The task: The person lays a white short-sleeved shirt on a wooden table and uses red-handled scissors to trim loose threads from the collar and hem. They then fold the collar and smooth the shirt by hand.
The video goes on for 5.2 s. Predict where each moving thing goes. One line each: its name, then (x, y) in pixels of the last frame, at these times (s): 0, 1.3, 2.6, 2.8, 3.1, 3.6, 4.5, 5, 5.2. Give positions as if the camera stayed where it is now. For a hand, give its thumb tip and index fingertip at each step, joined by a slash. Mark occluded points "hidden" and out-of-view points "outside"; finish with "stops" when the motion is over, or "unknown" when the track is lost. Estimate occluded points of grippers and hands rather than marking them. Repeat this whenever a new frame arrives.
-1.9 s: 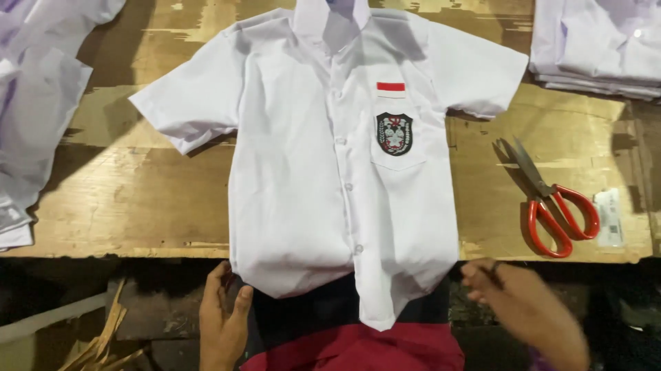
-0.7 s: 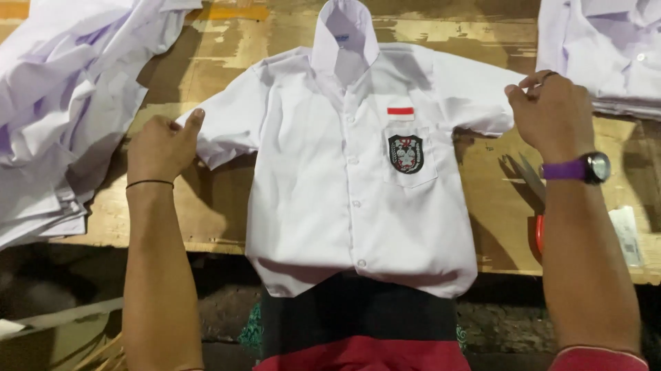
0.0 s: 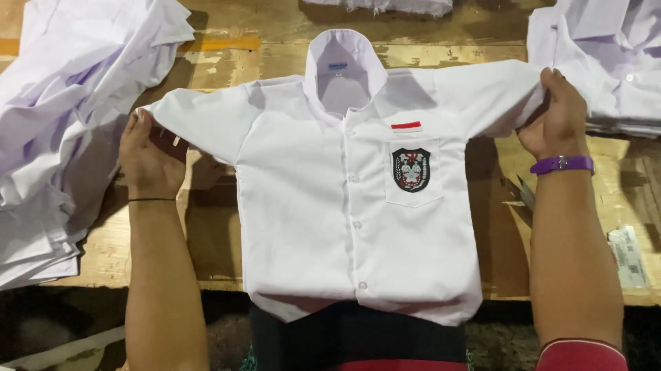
white short-sleeved shirt with pocket badge: (354, 185) (358, 171) (357, 180) (360, 178) (356, 178) (358, 177) stops
left hand: (148, 109)/(151, 117) (259, 222)/(244, 222) (188, 127)/(192, 143) (191, 111)/(197, 110) (177, 108)/(184, 115) (188, 121)/(176, 120) (241, 171)/(211, 125) (274, 311)/(247, 294) (286, 306)/(291, 308)
right hand: (542, 72)/(539, 77) (397, 93)/(396, 81) (270, 154)/(263, 137) (249, 169)/(241, 144) (249, 161)/(242, 136) (258, 161)/(258, 158) (360, 194)/(367, 152) (377, 166)/(367, 146) (338, 161)/(331, 133)

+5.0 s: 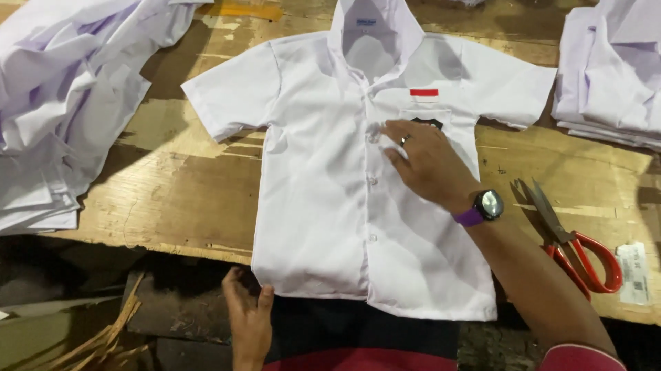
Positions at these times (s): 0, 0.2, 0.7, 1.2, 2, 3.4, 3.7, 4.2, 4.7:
red-handled scissors: (563, 237) (563, 237) (563, 237) (563, 237) (563, 237) (558, 239) (570, 230) (458, 114) (442, 112)
left hand: (267, 286)/(241, 266) (279, 282)/(284, 285) (248, 293)/(230, 278) (284, 236)/(254, 191) (374, 74)/(382, 29) (388, 78)/(389, 83) (386, 78)/(387, 85) (385, 80)/(387, 81) (393, 76)/(389, 82)
right hand: (387, 151)/(380, 129) (348, 141)/(344, 112) (294, 148)/(295, 114) (315, 180)/(304, 153) (401, 52)/(418, 66) (557, 266)/(575, 237) (577, 251)/(589, 227) (468, 135)/(474, 108) (448, 129)/(455, 103)

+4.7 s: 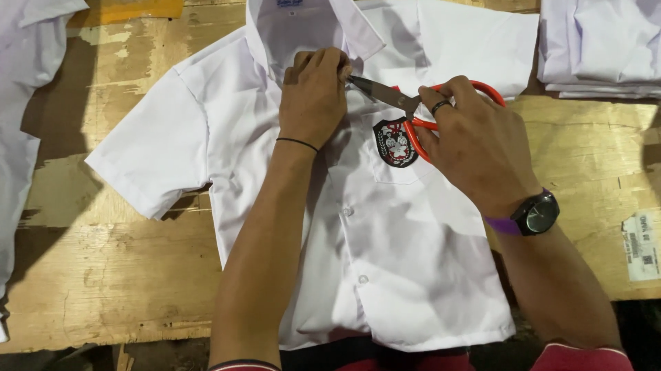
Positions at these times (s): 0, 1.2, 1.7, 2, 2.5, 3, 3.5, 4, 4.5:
red-handled scissors: (410, 105) (462, 86) (482, 71) (475, 66) (467, 68) (454, 79) (439, 82) stops
left hand: (343, 67)/(340, 74) (350, 3)/(354, 29) (509, 273)/(503, 200) (268, 72)/(244, 31) (297, 119)/(287, 77) (401, 51)/(349, 27) (376, 57)/(368, 31) (368, 69)/(370, 55) (367, 68)/(366, 63)
right hand: (421, 129)/(424, 95) (474, 112)/(482, 73) (481, 97)/(499, 61) (479, 95)/(490, 53) (470, 94)/(479, 57) (460, 107)/(468, 67) (440, 106)/(450, 71) (437, 106)/(444, 75) (437, 107)/(443, 77)

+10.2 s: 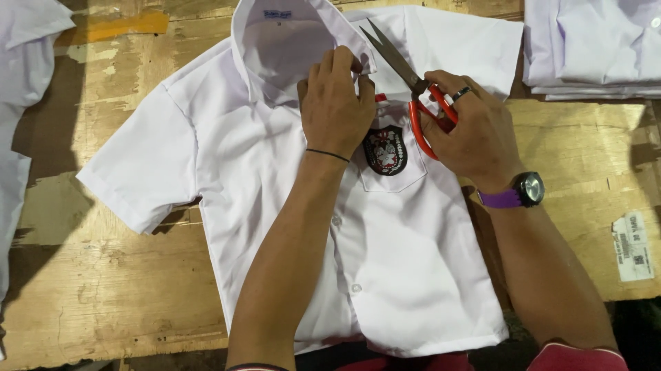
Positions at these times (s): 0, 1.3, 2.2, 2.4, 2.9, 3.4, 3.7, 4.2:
red-handled scissors: (419, 88) (451, 68) (445, 79) (445, 80) (444, 81) (445, 82) (444, 82) (433, 94)
left hand: (359, 82)/(356, 75) (302, 58)/(301, 46) (284, 46)/(262, 15) (282, 39)/(283, 26) (251, 28)/(274, 40) (254, 1)/(284, 21) (304, 27)/(311, 36) (297, 41)/(307, 11)
right hand: (419, 111)/(428, 77) (451, 94)/(463, 59) (450, 102)/(459, 72) (448, 103)/(458, 72) (448, 102)/(458, 74) (448, 102)/(455, 78) (446, 101)/(456, 76) (448, 114)/(431, 102)

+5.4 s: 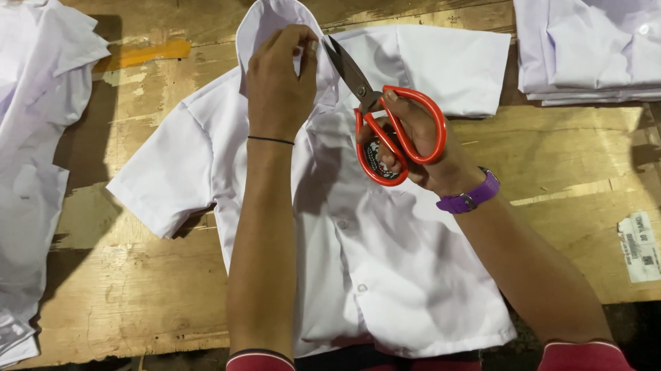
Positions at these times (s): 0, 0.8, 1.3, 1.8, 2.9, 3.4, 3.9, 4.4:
red-handled scissors: (370, 101) (473, 75) (478, 81) stops
left hand: (306, 49)/(313, 45) (240, 71)/(217, 37) (249, 156)/(277, 109) (244, 169)/(252, 156) (281, 122)/(284, 124) (216, 98)/(232, 114) (326, 142)/(328, 118) (320, 115)/(322, 122)
right hand: (383, 91)/(365, 132) (470, 96)/(488, 74) (395, 123)/(412, 74) (388, 113)/(367, 103) (398, 116)/(377, 108) (402, 117)/(377, 102) (396, 114)/(376, 107) (396, 115)/(378, 109)

